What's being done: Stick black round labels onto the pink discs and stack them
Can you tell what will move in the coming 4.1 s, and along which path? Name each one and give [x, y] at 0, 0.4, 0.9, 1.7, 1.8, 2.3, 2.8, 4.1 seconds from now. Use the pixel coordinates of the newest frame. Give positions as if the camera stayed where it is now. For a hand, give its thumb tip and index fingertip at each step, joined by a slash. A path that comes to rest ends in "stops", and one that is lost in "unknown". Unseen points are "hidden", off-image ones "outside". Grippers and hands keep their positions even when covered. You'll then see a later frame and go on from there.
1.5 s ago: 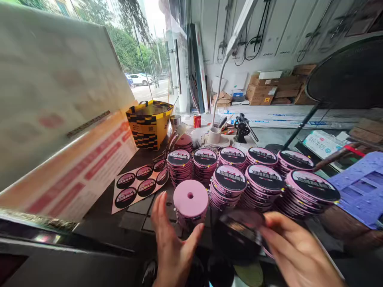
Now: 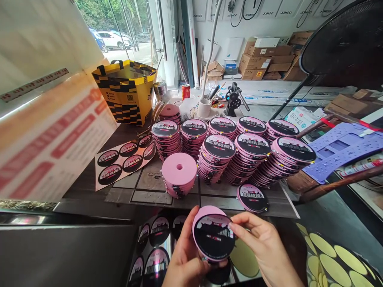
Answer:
black round label: [214, 237] [214, 237] [214, 235] [212, 232] [213, 232] [256, 194] stops
pink disc: [211, 231] [212, 231] [212, 230] [212, 228] [212, 228] [257, 195] stops
black round label: hidden hidden hidden hidden hidden [206, 217] [206, 217] [232, 221]
left hand: [212, 269]/[198, 209] [212, 255]/[198, 209] [209, 251]/[198, 208] [209, 248]/[198, 211] [207, 244]/[200, 213] [222, 239]/[222, 215] [241, 263]/[249, 233] [226, 233]/[226, 211]
right hand: [228, 224]/[229, 226] [228, 223]/[230, 227] [228, 224]/[228, 227] [225, 220]/[225, 225] [223, 218]/[224, 221] [265, 191]/[263, 189] [260, 214]/[255, 214] [240, 223]/[234, 218]

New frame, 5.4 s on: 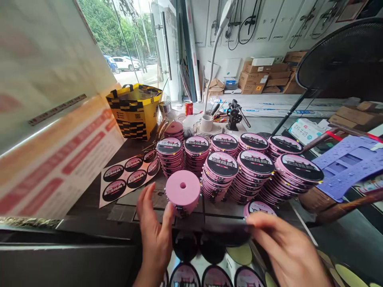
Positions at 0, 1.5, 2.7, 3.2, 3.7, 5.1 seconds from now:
black round label: [226, 234] [218, 256] [217, 256] [216, 251] [219, 247] [268, 211]
pink disc: [183, 187] [217, 249] [216, 248] [215, 246] [218, 247] [266, 212]
left hand: [169, 206]/[161, 190] [215, 284]/[194, 226] [214, 275]/[196, 228] unknown
right hand: [239, 217]/[237, 213] [237, 248]/[236, 248] [237, 249]/[236, 248] [234, 245]/[236, 246] [237, 227]/[238, 240] [284, 213]/[283, 205]

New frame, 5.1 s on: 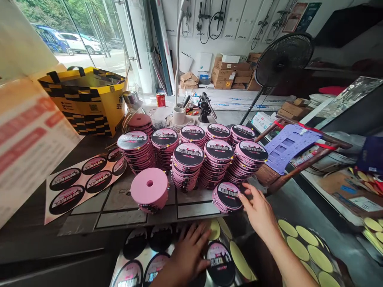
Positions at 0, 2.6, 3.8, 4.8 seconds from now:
black round label: [220, 263] [164, 253] [182, 255] [182, 256]
pink disc: [149, 184] hidden [182, 248] [181, 248]
right hand: [241, 194]/[241, 187] [181, 232]/[186, 229] [194, 235]/[198, 233] [194, 237]/[197, 235]

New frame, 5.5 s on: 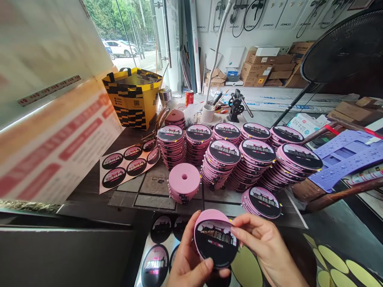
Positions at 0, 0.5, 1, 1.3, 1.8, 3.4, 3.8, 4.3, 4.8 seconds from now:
black round label: [216, 243] [214, 238] [222, 235] [275, 197] [268, 199] stops
pink disc: [214, 236] [213, 234] [223, 234] [274, 198] [267, 201] stops
black round label: hidden hidden hidden [210, 222] [210, 222] [228, 238] [185, 182] [209, 233] [210, 235]
pink disc: [184, 178] [184, 178] [184, 178] [184, 178] [184, 178] [184, 178] [183, 187] [204, 228] [207, 230]
right hand: [229, 227]/[231, 229] [227, 227]/[229, 230] [237, 225]/[231, 216] [284, 194]/[281, 191] [269, 224]/[264, 220] [241, 232]/[240, 238] [200, 181]/[203, 180] [225, 220]/[226, 219] [227, 224]/[228, 224]

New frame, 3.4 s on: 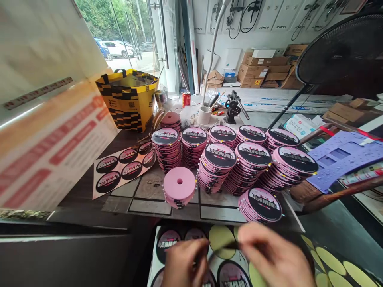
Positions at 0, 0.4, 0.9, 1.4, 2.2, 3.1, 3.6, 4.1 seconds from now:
black round label: [224, 248] [180, 190] [204, 242] [205, 245] [204, 246] [205, 244] [204, 242] [214, 253]
pink disc: [180, 183] [178, 193] [200, 236] [203, 239] [203, 239] [204, 240] [202, 238] [214, 251]
left hand: [201, 250]/[210, 237] [165, 195]/[167, 180] [194, 261]/[186, 216] [200, 266]/[188, 218] [199, 260]/[188, 217] [199, 265]/[187, 220] unknown
right hand: [237, 242]/[236, 248] [195, 188]/[199, 186] [221, 228]/[222, 227] [223, 232]/[224, 232] [221, 232]/[224, 233] [223, 234]/[224, 238] [223, 230]/[220, 238] [212, 218]/[208, 223]

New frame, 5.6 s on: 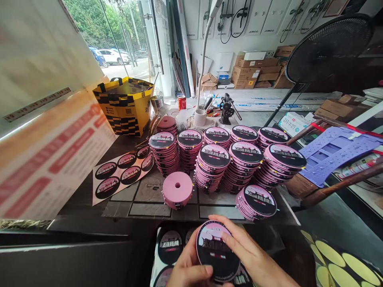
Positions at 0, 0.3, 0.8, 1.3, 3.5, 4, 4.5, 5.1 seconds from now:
black round label: [218, 251] [210, 251] [241, 224] [262, 196] stops
pink disc: [217, 250] [210, 250] [240, 225] [261, 198] stops
black round label: hidden hidden hidden hidden [178, 203] [203, 242] [221, 245] [219, 246]
pink disc: [177, 186] [177, 186] [177, 186] [177, 186] [174, 192] [195, 216] [215, 239] [217, 241]
left hand: [215, 272]/[210, 228] [203, 234]/[204, 229] [222, 235]/[217, 210] [212, 252]/[223, 235] [167, 211]/[165, 189] [207, 242]/[208, 227] [208, 239]/[201, 220] [209, 284]/[204, 221]
right hand: [225, 231]/[212, 219] [216, 272]/[204, 223] [256, 216]/[252, 207] [279, 190]/[275, 184] [192, 198]/[194, 195] [214, 231]/[213, 227] [230, 234]/[231, 233] [232, 233]/[233, 234]

